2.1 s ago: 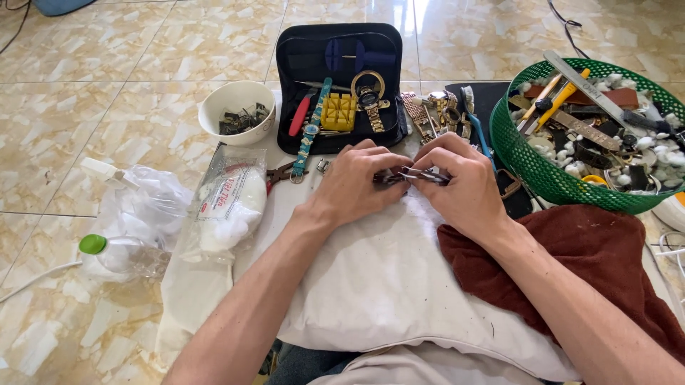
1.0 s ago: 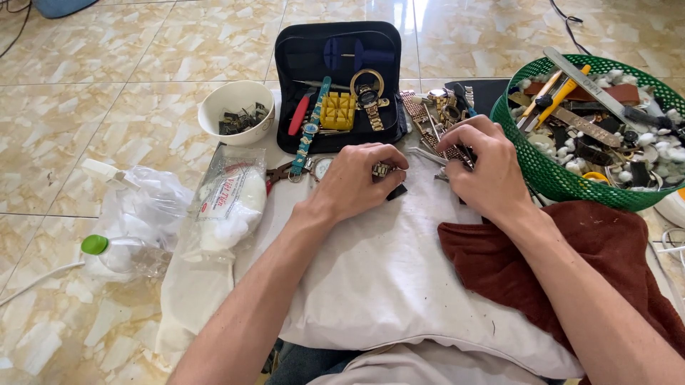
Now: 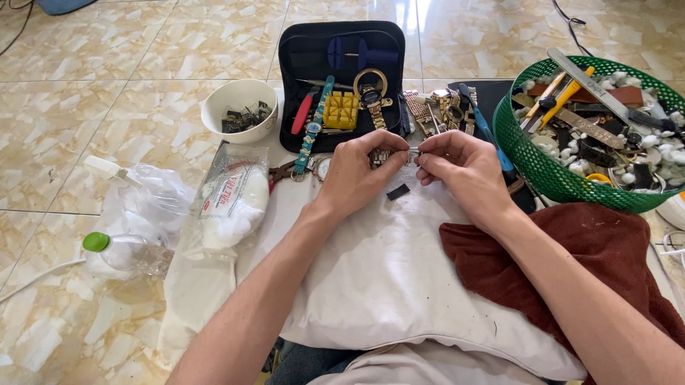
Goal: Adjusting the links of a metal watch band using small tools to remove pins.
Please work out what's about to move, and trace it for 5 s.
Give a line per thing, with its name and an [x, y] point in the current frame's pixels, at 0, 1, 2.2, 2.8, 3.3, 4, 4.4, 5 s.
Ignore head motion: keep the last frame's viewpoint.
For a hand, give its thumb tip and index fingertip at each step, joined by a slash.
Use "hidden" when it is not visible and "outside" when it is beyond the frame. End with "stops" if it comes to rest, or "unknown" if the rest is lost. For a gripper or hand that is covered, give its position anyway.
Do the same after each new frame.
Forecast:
left hand: [406, 158]/[409, 149] [409, 160]/[410, 150] [408, 159]/[411, 146] [408, 163]/[411, 147] [410, 177]/[413, 150] [413, 179]/[415, 144] [412, 178]/[410, 145] [360, 185]/[373, 155]
right hand: [424, 162]/[420, 149] [425, 165]/[421, 155] [421, 164]/[417, 147] [419, 164]/[416, 151] [423, 165]/[418, 153] [419, 168]/[416, 155] [419, 166]/[416, 154] [442, 158]/[439, 144]

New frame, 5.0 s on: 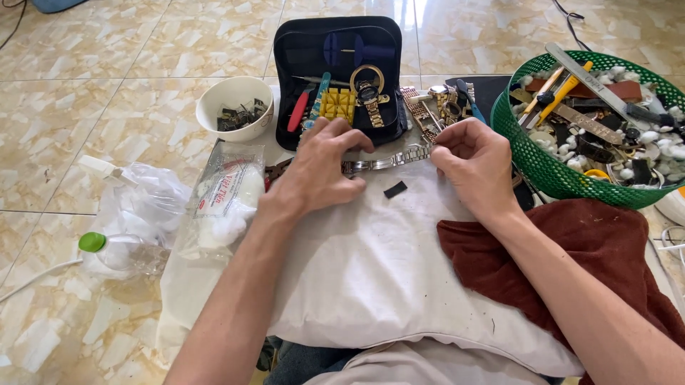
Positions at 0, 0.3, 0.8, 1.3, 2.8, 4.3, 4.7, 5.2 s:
metal link watch with white dial: [380, 161] [379, 162] [390, 162] [398, 161] [384, 159] [375, 159] [375, 159] [367, 171]
left hand: [356, 183]/[369, 153] [350, 181]/[359, 159] [401, 176]/[402, 150] [409, 175]/[409, 139] [407, 166]/[407, 153] [397, 157]/[398, 153] [399, 156]/[400, 151] [380, 133]/[383, 130]
right hand: [438, 155]/[436, 141] [441, 154]/[438, 144] [426, 157]/[425, 149] [419, 161]/[422, 147] [415, 158]/[416, 148] [451, 166]/[443, 147] [467, 147]/[455, 139] [427, 167]/[420, 157]

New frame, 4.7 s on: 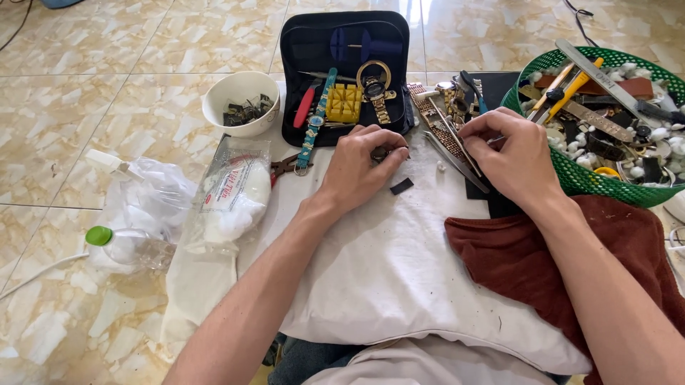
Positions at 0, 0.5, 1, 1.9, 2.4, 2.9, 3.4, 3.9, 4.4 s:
metal link watch with white dial: [380, 154] [372, 167] [371, 168] [362, 167] [360, 159] [362, 156] [361, 152] [357, 154] [364, 154]
curved metal tweezers: [456, 161] [456, 161] [452, 159] [429, 168] [421, 171] [425, 169] [423, 173] [415, 173] [464, 138]
left hand: [404, 151]/[406, 147] [385, 128]/[388, 126] [381, 139]/[384, 135] [375, 135]/[376, 136] [377, 138]/[377, 138] [383, 146]/[384, 143] [381, 143]/[382, 143] [371, 132]/[371, 132] [384, 148]/[383, 144]
right hand: [473, 143]/[462, 134] [432, 163]/[426, 153] [434, 164]/[433, 152] [424, 176]/[427, 163] [409, 188]/[406, 173] [424, 176]/[426, 154] [424, 174]/[424, 169] [404, 190]/[414, 175] [459, 141]/[467, 137]

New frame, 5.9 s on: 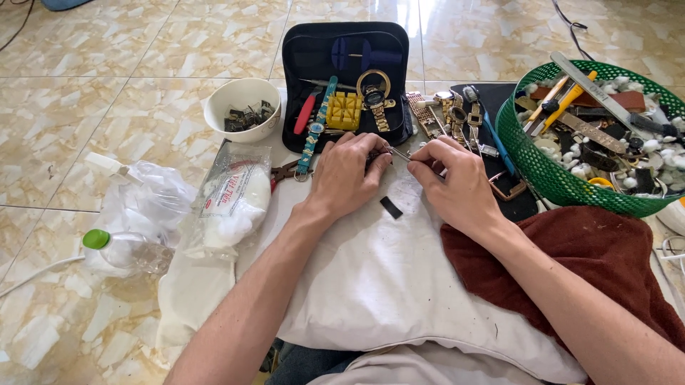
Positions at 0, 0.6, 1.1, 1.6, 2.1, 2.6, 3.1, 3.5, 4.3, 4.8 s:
left hand: [389, 158]/[385, 157] [390, 157]/[385, 156] [388, 158]/[385, 155] [391, 157]/[387, 155] [385, 159]/[387, 154] [383, 161]/[388, 152] [384, 160]/[389, 146] stops

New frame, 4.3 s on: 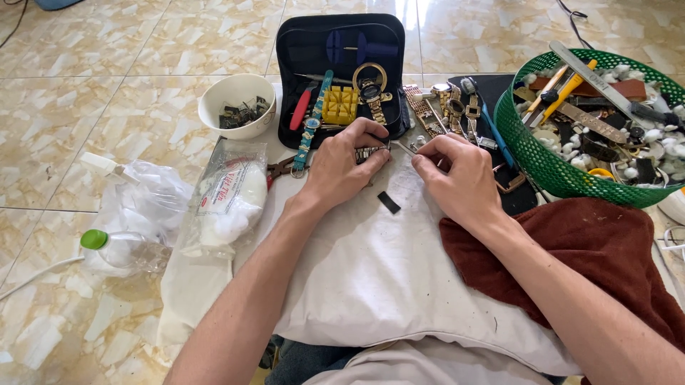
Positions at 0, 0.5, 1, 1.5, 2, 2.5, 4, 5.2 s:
metal link watch with white dial: [367, 155] [364, 154] [365, 154] [365, 155] [365, 154] [365, 153] [366, 174] [386, 175]
left hand: [384, 157]/[386, 137] [383, 154]/[386, 138] [382, 153]/[386, 138] [382, 154]/[387, 138] [382, 153]/[389, 140] [383, 150]/[390, 141] [377, 124]/[377, 114] [381, 133]/[382, 125]
right hand: [420, 161]/[416, 158] [417, 162]/[413, 160] [419, 160]/[415, 157] [418, 163]/[413, 160] [418, 161]/[419, 151] [403, 165]/[404, 151] [386, 189]/[380, 167] [390, 158]/[398, 143]

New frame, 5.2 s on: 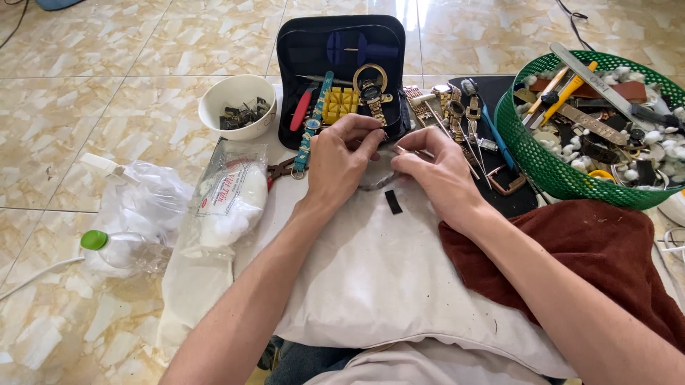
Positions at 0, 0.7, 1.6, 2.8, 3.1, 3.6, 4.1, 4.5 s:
metal link watch with white dial: [385, 175] [394, 154] [398, 162] [391, 192] stops
left hand: [381, 134]/[382, 126] [381, 139]/[385, 129] [379, 140]/[382, 131] [384, 150]/[384, 131] [383, 149]/[387, 135] [379, 147]/[382, 134] [376, 144]/[378, 132] [380, 151]/[380, 136]
right hand: [390, 159]/[398, 144] [410, 148]/[402, 126] [415, 153]/[409, 146] [404, 160]/[392, 151] [403, 161]/[391, 154] [401, 159]/[393, 155] [402, 155]/[390, 156] [393, 167]/[385, 163]

